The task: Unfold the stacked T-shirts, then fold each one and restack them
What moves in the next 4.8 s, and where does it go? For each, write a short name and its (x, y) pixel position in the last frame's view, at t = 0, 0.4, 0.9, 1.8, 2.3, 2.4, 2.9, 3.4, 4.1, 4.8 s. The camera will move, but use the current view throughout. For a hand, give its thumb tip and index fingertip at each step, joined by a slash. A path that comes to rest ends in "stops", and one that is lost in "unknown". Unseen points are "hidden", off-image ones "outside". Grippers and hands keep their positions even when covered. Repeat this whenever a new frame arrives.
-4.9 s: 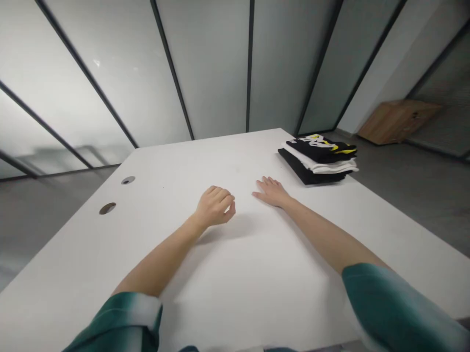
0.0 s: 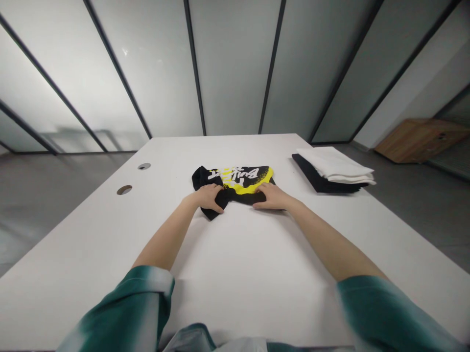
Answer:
black T-shirt with yellow and white print: (234, 185) (239, 183) (240, 184) (246, 183) (179, 173) (172, 175) (146, 184) (134, 191) (117, 207) (117, 207)
cream white T-shirt: (335, 163) (335, 163) (335, 163) (335, 163) (335, 163) (335, 163) (335, 163) (335, 163) (337, 162) (235, 181)
left hand: (226, 203)/(223, 192) (216, 187)/(212, 191) (208, 168)/(210, 172) (245, 171)/(236, 154) (124, 141)/(138, 130) unknown
right hand: (254, 203)/(256, 196) (261, 187)/(266, 192) (268, 174)/(268, 177) (258, 140)/(248, 146) (290, 162)/(285, 168) (293, 170)/(291, 176) (284, 178)/(283, 184) (283, 182)/(281, 186) (320, 172)/(327, 167) (260, 172)/(257, 176)

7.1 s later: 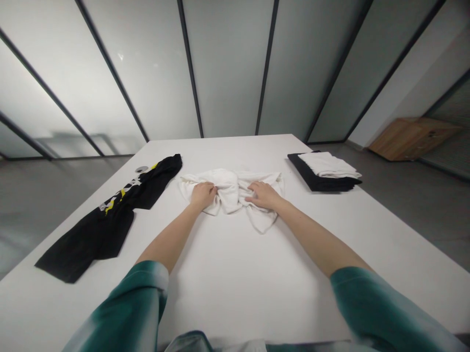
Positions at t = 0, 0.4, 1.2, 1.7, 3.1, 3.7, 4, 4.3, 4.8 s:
cream white T-shirt: (232, 192) (230, 185) (236, 184) (236, 180) hidden (154, 211) (152, 212) (138, 194) (130, 200)
left hand: (217, 189)/(216, 193) (184, 176)/(187, 181) (223, 192)/(219, 196) (199, 164)/(199, 172) unknown
right hand: (246, 198)/(246, 190) (272, 175)/(267, 176) (256, 188)/(257, 180) (268, 163)/(274, 173) (277, 179)/(276, 184) (274, 183)/(273, 189) stops

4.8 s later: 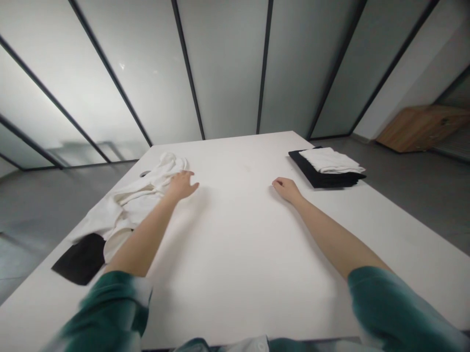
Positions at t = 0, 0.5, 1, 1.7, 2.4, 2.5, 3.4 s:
white T-shirt: (331, 160) (331, 160) (324, 156) (233, 183) (235, 188) (237, 189) (238, 191)
left hand: (196, 184)/(192, 175) (234, 196)/(232, 189) (235, 196)/(233, 188) (239, 196)/(233, 190) (208, 175)/(210, 176) (199, 175)/(201, 176) (240, 199)/(231, 195)
right hand: (274, 184)/(272, 188) (297, 170)/(293, 170) (313, 159)/(313, 162) (254, 187)/(253, 191) (261, 181)/(260, 188) (274, 173)/(270, 179) (255, 191)/(257, 190)

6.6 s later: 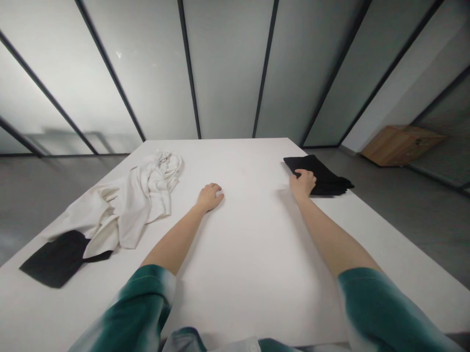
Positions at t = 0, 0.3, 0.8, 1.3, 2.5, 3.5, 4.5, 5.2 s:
plain black T-shirt: (319, 174) (317, 170) (290, 150) (224, 190) (236, 187) (234, 187) (233, 188) (239, 159)
left hand: (221, 195)/(221, 191) (221, 195)/(221, 191) (223, 192)/(221, 184) (227, 187)/(221, 176) (206, 176)/(213, 182) (201, 177)/(206, 179) (204, 178)/(206, 181) (176, 138)/(177, 139)
right hand: (292, 177)/(293, 172) (305, 182)/(311, 175) (309, 146)/(305, 144) (230, 197)/(229, 184) (246, 194)/(245, 178) (245, 195)/(240, 194) (240, 196)/(240, 191) (294, 122)/(292, 122)

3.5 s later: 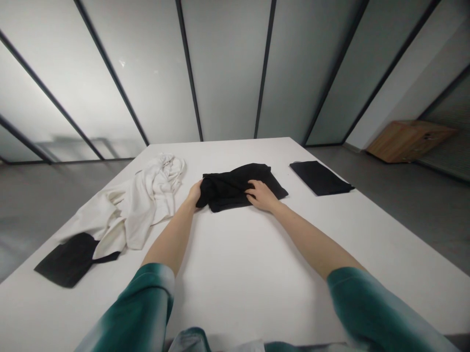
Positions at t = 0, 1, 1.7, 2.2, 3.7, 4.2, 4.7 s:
plain black T-shirt: (236, 187) (236, 188) (240, 159) (239, 179) (211, 192) (178, 198) (149, 204)
left hand: (204, 178)/(209, 179) (207, 178)/(209, 181) (179, 140)/(180, 141) (227, 170)/(226, 165) (184, 180)/(182, 175) unknown
right hand: (248, 195)/(243, 193) (243, 196)/(243, 191) (295, 120)/(293, 121) (242, 155)/(233, 146) (270, 169)/(266, 173) (282, 184)/(280, 187) (280, 186)/(277, 190)

